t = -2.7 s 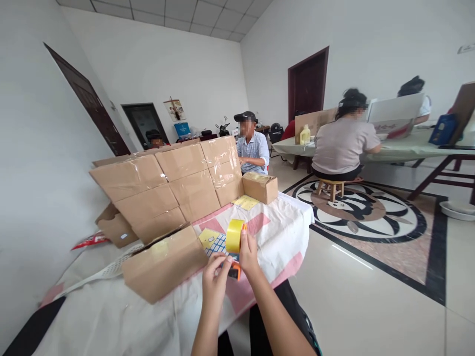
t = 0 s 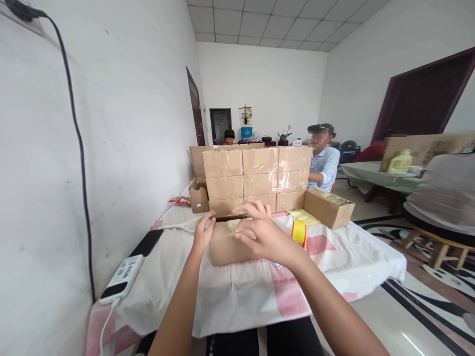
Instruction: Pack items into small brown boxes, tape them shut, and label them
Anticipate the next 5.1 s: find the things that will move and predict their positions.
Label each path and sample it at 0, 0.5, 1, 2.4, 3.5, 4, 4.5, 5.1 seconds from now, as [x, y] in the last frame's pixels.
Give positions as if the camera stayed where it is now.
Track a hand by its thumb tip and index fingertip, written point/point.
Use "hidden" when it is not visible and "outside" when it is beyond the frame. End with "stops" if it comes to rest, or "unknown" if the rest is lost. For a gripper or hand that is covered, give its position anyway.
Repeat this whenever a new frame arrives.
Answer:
small brown cardboard box: [232, 243] [235, 240] [235, 241] [233, 248] [228, 257] stops
small blue-edged label sticker: hidden hidden hidden hidden hidden [272, 243] [275, 253] [271, 255]
left hand: [215, 218]/[214, 213] [212, 222]/[209, 214] [216, 230]/[207, 215] [210, 238]/[211, 228] [207, 242]/[206, 232] [209, 240]/[207, 231] stops
right hand: [237, 234]/[236, 240] [216, 221]/[214, 224] [217, 226]/[218, 225] [275, 247]/[271, 237] [269, 239]/[269, 239] [273, 238]/[271, 241] [276, 256]/[274, 253] [272, 252]/[271, 253]

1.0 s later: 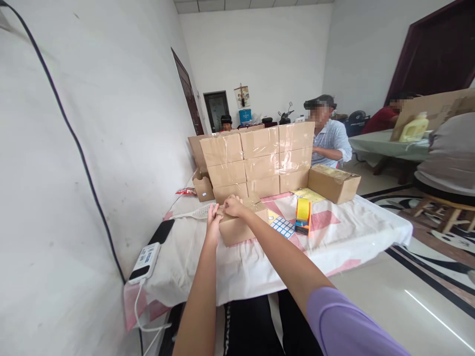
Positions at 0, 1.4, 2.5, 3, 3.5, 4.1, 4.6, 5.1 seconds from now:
small brown cardboard box: [241, 223] [240, 229] [237, 237] stops
small blue-edged label sticker: hidden hidden hidden [277, 222] [280, 231] [277, 233] [277, 233] [274, 236]
left hand: [222, 215]/[213, 203] [218, 222]/[217, 214] [215, 226]/[214, 218] [216, 225]/[214, 217] [218, 223]/[216, 216] [217, 224]/[213, 217] [217, 224]/[216, 219] [218, 224]/[217, 218]
right hand: [223, 212]/[224, 211] [280, 226]/[276, 217] [274, 219]/[274, 219] [278, 218]/[276, 221] [282, 234]/[279, 231] [277, 230]/[276, 232] [279, 228]/[276, 235] [274, 230]/[274, 240]

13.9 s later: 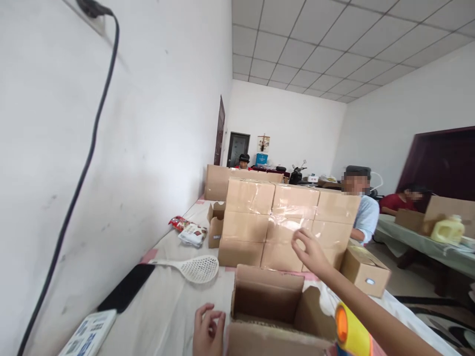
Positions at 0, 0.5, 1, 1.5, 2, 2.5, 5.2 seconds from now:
small brown cardboard box: [275, 311] [273, 315] [271, 319] [269, 323] [269, 325] hidden [286, 345]
tape dispenser with yellow roll: [355, 334] [355, 334] [355, 334] [355, 334] [355, 334] [355, 334] outside
white printed packet: [193, 234] [193, 234] [193, 228] [185, 213] [274, 274] hidden hidden
right hand: [294, 242]/[294, 246] [171, 245]/[174, 240] [183, 242]/[183, 238] [207, 202]/[204, 195] [301, 261]/[296, 250] [334, 294]/[327, 287] outside

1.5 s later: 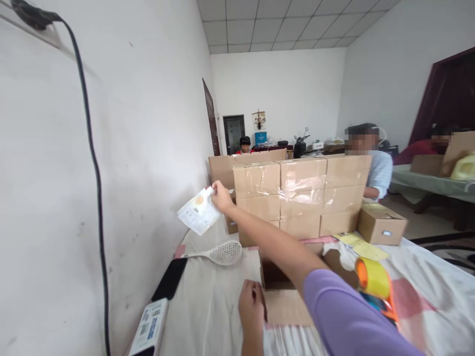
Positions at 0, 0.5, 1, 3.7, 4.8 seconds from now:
small brown cardboard box: [297, 287] [297, 288] hidden [315, 302] [315, 302]
tape dispenser with yellow roll: [376, 287] [376, 287] [376, 287] outside outside
white printed packet: [200, 211] [294, 248] hidden hidden hidden
left hand: [258, 287]/[262, 295] [259, 298]/[261, 299] unknown
right hand: [217, 197]/[213, 190] [317, 231]/[311, 223] [353, 254]/[345, 249] outside outside

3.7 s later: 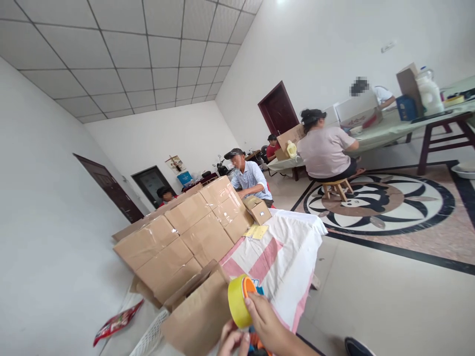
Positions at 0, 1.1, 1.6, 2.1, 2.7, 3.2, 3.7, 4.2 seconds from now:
small brown cardboard box: [197, 311] [197, 311] [197, 311] [197, 311] [197, 311] [197, 311] [206, 303] [207, 302]
tape dispenser with yellow roll: [245, 309] [253, 290] [254, 299] [260, 266] [253, 255] [251, 259] stops
strip of clear tape: hidden hidden hidden [207, 341] [186, 326] [204, 308] [200, 284] [201, 286]
right hand: [247, 299]/[242, 310] [254, 265]/[256, 282] [257, 267]/[259, 285] [250, 252]/[256, 257] [247, 248]/[251, 240] [215, 284]/[220, 289] [209, 273]/[214, 276] [206, 275]/[209, 277]

